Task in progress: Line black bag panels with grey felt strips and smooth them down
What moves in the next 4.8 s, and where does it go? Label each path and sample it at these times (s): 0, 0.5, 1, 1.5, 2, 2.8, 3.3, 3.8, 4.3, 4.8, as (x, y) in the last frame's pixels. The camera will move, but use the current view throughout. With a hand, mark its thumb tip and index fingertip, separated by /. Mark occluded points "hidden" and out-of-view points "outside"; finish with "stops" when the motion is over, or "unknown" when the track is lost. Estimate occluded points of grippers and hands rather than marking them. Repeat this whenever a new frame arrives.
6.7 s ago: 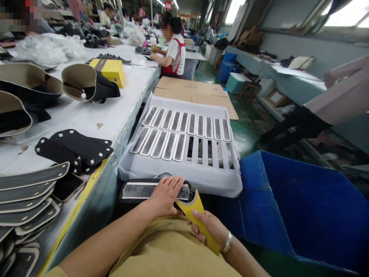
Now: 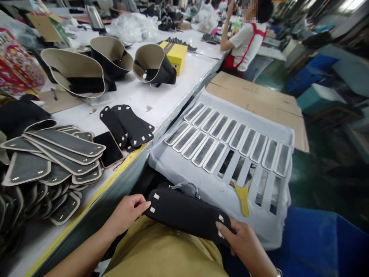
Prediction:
left hand: (151, 201)/(143, 212) (153, 203)/(144, 213) (204, 244)/(207, 228) (208, 238)/(212, 229) (209, 237)/(213, 230) (211, 238)/(222, 225) (212, 237)/(222, 225) (215, 241)/(223, 225) (219, 241)/(225, 227) (219, 243)/(224, 226)
right hand: (216, 220)/(225, 236) (219, 223)/(225, 237) (223, 226)/(229, 238) (229, 230)/(232, 242) (230, 229)/(232, 241) (231, 226)/(239, 241) (238, 239)/(235, 246) (231, 234)/(235, 244) (239, 242)/(235, 247) (232, 232)/(235, 215)

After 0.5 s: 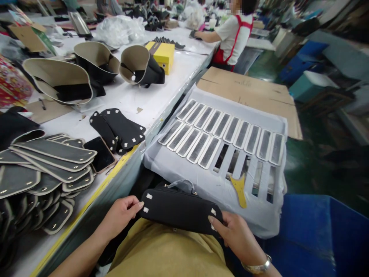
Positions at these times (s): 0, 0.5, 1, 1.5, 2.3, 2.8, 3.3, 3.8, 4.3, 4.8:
left hand: (145, 202)/(136, 213) (196, 238)/(198, 222) (201, 231)/(204, 222) (202, 230)/(205, 223) (204, 231)/(214, 218) (204, 230)/(214, 217) (207, 233)/(215, 217) (211, 233)/(217, 219) (212, 235)/(216, 218) (179, 227)/(184, 206)
right hand: (210, 215)/(217, 229) (214, 218)/(220, 229) (221, 221)/(225, 233) (222, 221)/(225, 232) (223, 218)/(232, 231) (229, 230)/(227, 236) (224, 225)/(227, 234) (230, 232)/(228, 238) (224, 223)/(227, 206) (209, 225)/(209, 206)

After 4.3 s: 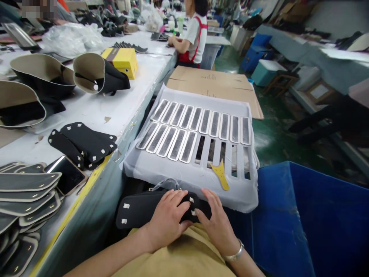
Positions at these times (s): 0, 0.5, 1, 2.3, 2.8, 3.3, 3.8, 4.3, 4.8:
black oblong panel with white tabs: (161, 209) (162, 207) (163, 207) (156, 209) (157, 210) (154, 209) (146, 205) (143, 208) (143, 207)
left hand: (191, 222)/(192, 205) (159, 225)/(161, 203) (159, 224)/(163, 204) (127, 203)/(119, 213) (120, 208)/(117, 210) (118, 209)/(115, 209) (110, 212)/(107, 209) (111, 212)/(109, 207) (108, 215)/(116, 213)
right hand: (200, 208)/(201, 191) (188, 214)/(186, 196) (186, 219)/(186, 197) (183, 220)/(178, 193) (180, 218)/(177, 193) (142, 223)/(142, 196) (130, 220)/(129, 195) (129, 220)/(128, 196) (132, 220)/(123, 207)

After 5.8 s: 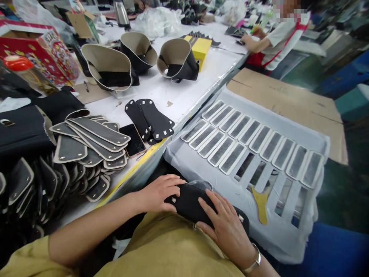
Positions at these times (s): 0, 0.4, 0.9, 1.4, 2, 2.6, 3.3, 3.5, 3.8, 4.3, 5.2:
black oblong panel with white tabs: (203, 207) (206, 211) (207, 210) (216, 216) (208, 214) (206, 213) (209, 216) (207, 216) (207, 220) (206, 217) (209, 216)
black bag body: hidden hidden hidden hidden (203, 231) (201, 233) (204, 234) (203, 234) (204, 239) (203, 234) (202, 235)
left hand: (177, 211)/(179, 197) (173, 213)/(179, 201) (187, 215)/(197, 205) (190, 224)/(198, 209) (175, 193)/(178, 185) (192, 216)/(192, 187) (187, 208)/(192, 189) (201, 206)/(198, 196) (196, 202)/(195, 197) (196, 207)/(200, 197) (195, 227)/(202, 207)
right hand: (202, 220)/(199, 199) (200, 223)/(198, 203) (202, 229)/(204, 209) (242, 255)/(242, 232) (248, 231)/(242, 215) (215, 229)/(223, 203) (225, 225)/(227, 204) (204, 207)/(209, 199) (221, 213)/(214, 208) (204, 209)/(206, 200) (199, 230)/(200, 206)

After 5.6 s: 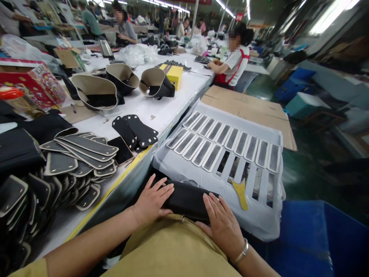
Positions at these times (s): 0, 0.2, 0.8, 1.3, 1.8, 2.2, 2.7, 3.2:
black oblong panel with white tabs: (186, 199) (186, 199) (183, 196) (188, 199) (192, 204) (194, 204) (190, 202) (191, 200)
black bag body: (184, 216) (185, 217) (182, 215) (187, 216) (194, 220) (194, 218) (191, 216) (190, 214)
left hand: (172, 212)/(176, 192) (172, 202)/(171, 182) (171, 198)/(170, 178) (173, 199)/(167, 176) (194, 214)/(194, 187) (199, 217)/(197, 193) (202, 197)/(197, 193) (203, 205)/(200, 190)
right hand: (199, 222)/(202, 197) (201, 210)/(204, 190) (172, 200)/(174, 184) (197, 209)/(202, 188) (204, 207)/(208, 199) (206, 204)/(211, 202) (207, 195)/(209, 200) (215, 211)/(219, 197)

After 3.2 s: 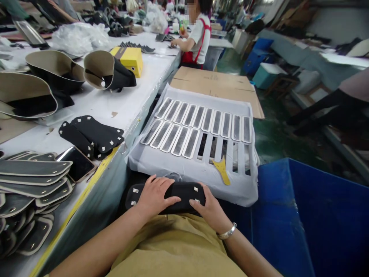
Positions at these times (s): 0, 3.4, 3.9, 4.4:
black oblong panel with white tabs: (166, 197) hidden hidden (108, 168)
black bag body: (167, 212) hidden hidden (116, 201)

